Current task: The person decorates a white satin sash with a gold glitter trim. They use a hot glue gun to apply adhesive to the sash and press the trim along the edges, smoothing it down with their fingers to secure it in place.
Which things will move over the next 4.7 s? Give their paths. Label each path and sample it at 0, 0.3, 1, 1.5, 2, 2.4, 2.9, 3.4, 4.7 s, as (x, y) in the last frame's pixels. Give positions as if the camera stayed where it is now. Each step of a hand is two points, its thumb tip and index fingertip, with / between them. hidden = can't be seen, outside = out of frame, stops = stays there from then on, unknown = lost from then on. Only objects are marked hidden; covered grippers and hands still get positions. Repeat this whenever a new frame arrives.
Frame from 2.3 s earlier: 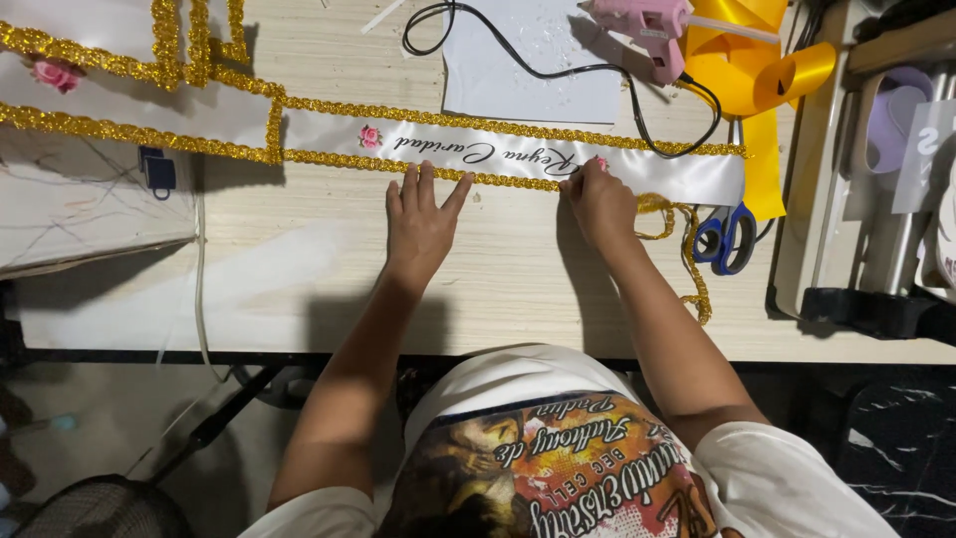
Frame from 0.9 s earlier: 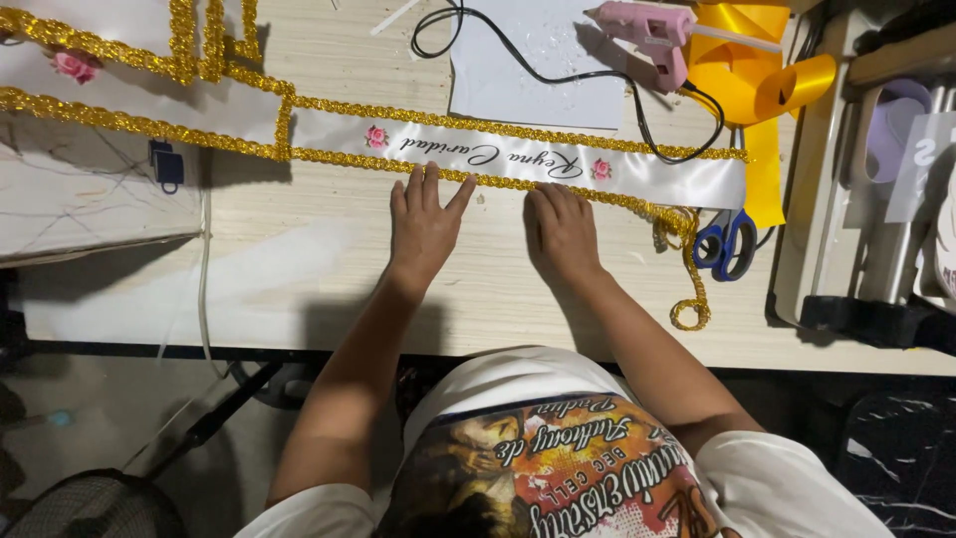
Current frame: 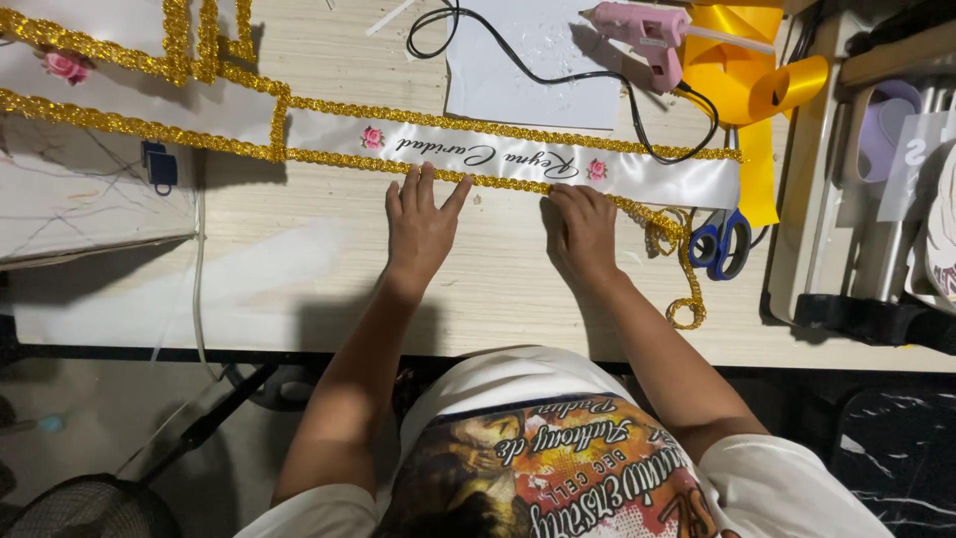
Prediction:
right hand: (557, 215)/(554, 193) (551, 209)/(548, 195) (494, 202)/(496, 189) (511, 210)/(504, 182) (544, 212)/(537, 184) (549, 214)/(546, 188) (553, 211)/(549, 191) (499, 210)/(508, 203) (539, 213)/(547, 210)

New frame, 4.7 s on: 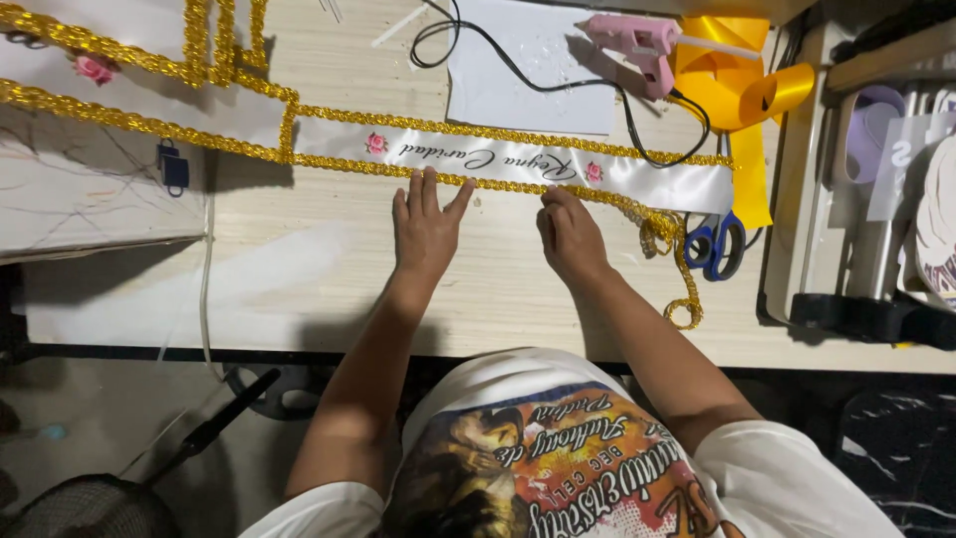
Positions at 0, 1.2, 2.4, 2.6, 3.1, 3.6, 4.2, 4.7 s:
left hand: (443, 207)/(470, 179) (446, 205)/(465, 176) (448, 208)/(473, 179) (446, 208)/(471, 178) (431, 188)/(446, 168) (439, 169)/(439, 164) (448, 170)/(447, 165) (453, 187)/(453, 178)
right hand: (539, 213)/(546, 209) (488, 214)/(493, 212) (541, 213)/(548, 211) (543, 218)/(549, 213) (548, 202)/(557, 184) (564, 177)/(566, 171) (485, 190)/(492, 171) (502, 186)/(500, 175)

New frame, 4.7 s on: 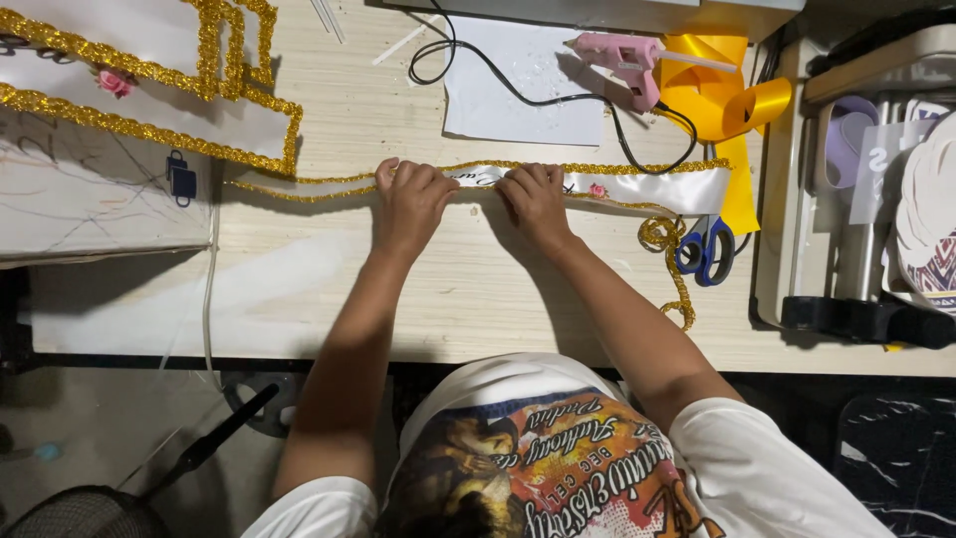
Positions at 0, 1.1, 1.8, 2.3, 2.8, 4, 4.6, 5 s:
white satin sash with lettering: (478, 176) (498, 180) (488, 177) (488, 181) (485, 174) (532, 162) (512, 149) (501, 159)
left hand: (454, 193)/(454, 185) (491, 235)/(503, 239) (479, 196)/(483, 203) (476, 198)/(480, 204) (465, 183)/(474, 202) (528, 146)/(525, 142) (454, 140)/(457, 141) (443, 153)/(443, 156)
right hand: (502, 192)/(500, 182) (507, 200)/(507, 192) (524, 205)/(531, 194) (537, 207)/(536, 194) (554, 193)/(551, 186) (583, 165)/(577, 156) (600, 157)/(598, 151) (572, 155)/(578, 147)

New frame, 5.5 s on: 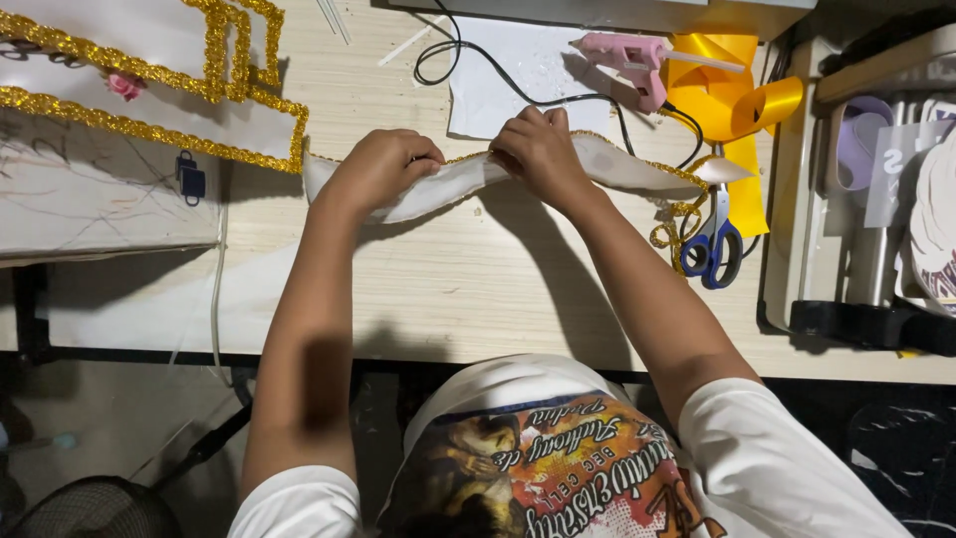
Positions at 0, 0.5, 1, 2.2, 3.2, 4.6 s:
white satin sash with lettering: (478, 172) (479, 175) (476, 170) (479, 178) (484, 176) (464, 205)
gold glitter trim strip: (668, 232) (668, 231) (669, 231) (667, 232) (672, 173) (656, 231)
left hand: (437, 168)/(440, 163) (435, 171)/(437, 166) (431, 169)/(433, 165) (433, 173)/(435, 170) (394, 175)/(395, 170) (302, 236)/(241, 243)
right hand: (494, 160)/(497, 151) (502, 169)/(501, 164) (493, 172)/(492, 149) (500, 166)/(501, 163) (573, 149)/(577, 145) (572, 227)/(574, 217)

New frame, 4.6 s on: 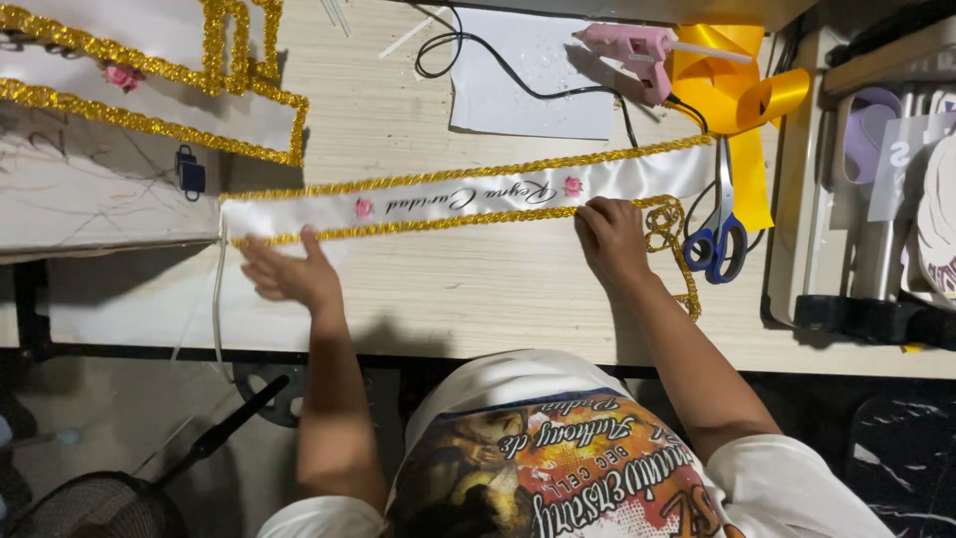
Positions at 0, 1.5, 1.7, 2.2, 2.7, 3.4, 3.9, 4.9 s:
white satin sash with lettering: (468, 197) (456, 151) (455, 146) (449, 151) (450, 154) stops
gold glitter trim strip: (662, 223) (594, 198) (606, 194) (511, 276) (489, 260) (521, 254) stops
pink hot glue gun: (636, 48) (636, 48) (636, 48) (636, 48) (636, 48) (636, 48) (636, 48) (624, 24)
left hand: (306, 229)/(245, 235) (475, 188)/(482, 178) (473, 181)/(482, 171) (501, 191)/(485, 188) (483, 194)/(481, 185) (492, 203)/(485, 192) stops
right hand: (577, 219)/(579, 209) (608, 207)/(612, 196) (635, 195)/(640, 184) (430, 276)/(419, 260) (543, 245)/(541, 219) (694, 79)/(694, 73) (692, 79)/(689, 57) (625, 44)/(632, 28)

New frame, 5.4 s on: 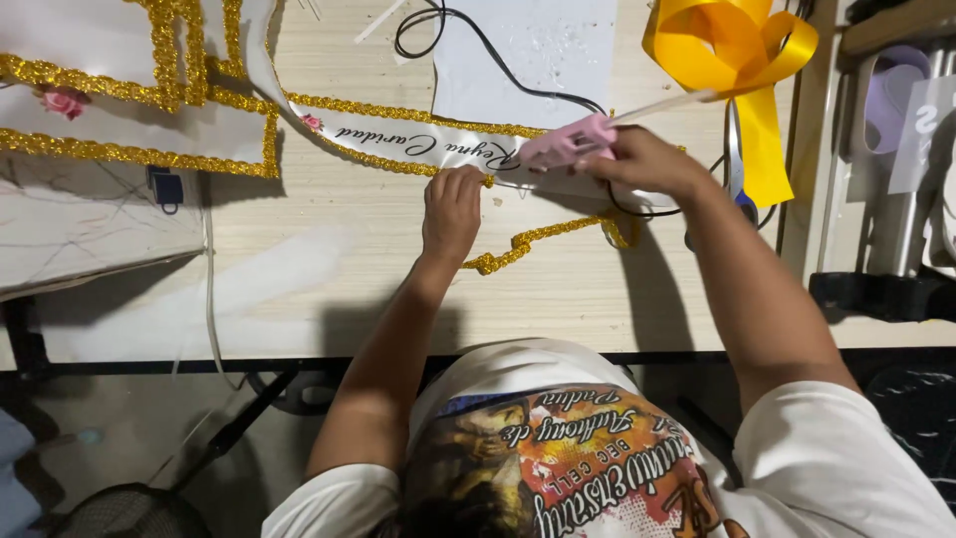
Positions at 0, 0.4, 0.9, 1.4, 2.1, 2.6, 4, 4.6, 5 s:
pink hot glue gun: (572, 145) (547, 149) (536, 149) (537, 150) (572, 155) (600, 161) (640, 14) (640, 29) (640, 29)
left hand: (481, 187)/(480, 175) (479, 189)/(480, 174) (479, 189)/(480, 174) (479, 189)/(480, 174) (479, 190)/(482, 175) (480, 189)/(482, 176) (488, 186)/(488, 175) (466, 175)/(461, 165) (461, 238)/(457, 208)
right hand: (583, 166)/(578, 156) (554, 167)/(556, 171) (537, 169)/(548, 169) (541, 171)/(560, 176) (575, 174)/(601, 185) (607, 178)/(627, 189) (636, 44)/(644, 34) (582, 186)/(579, 176) (533, 219)/(518, 217)

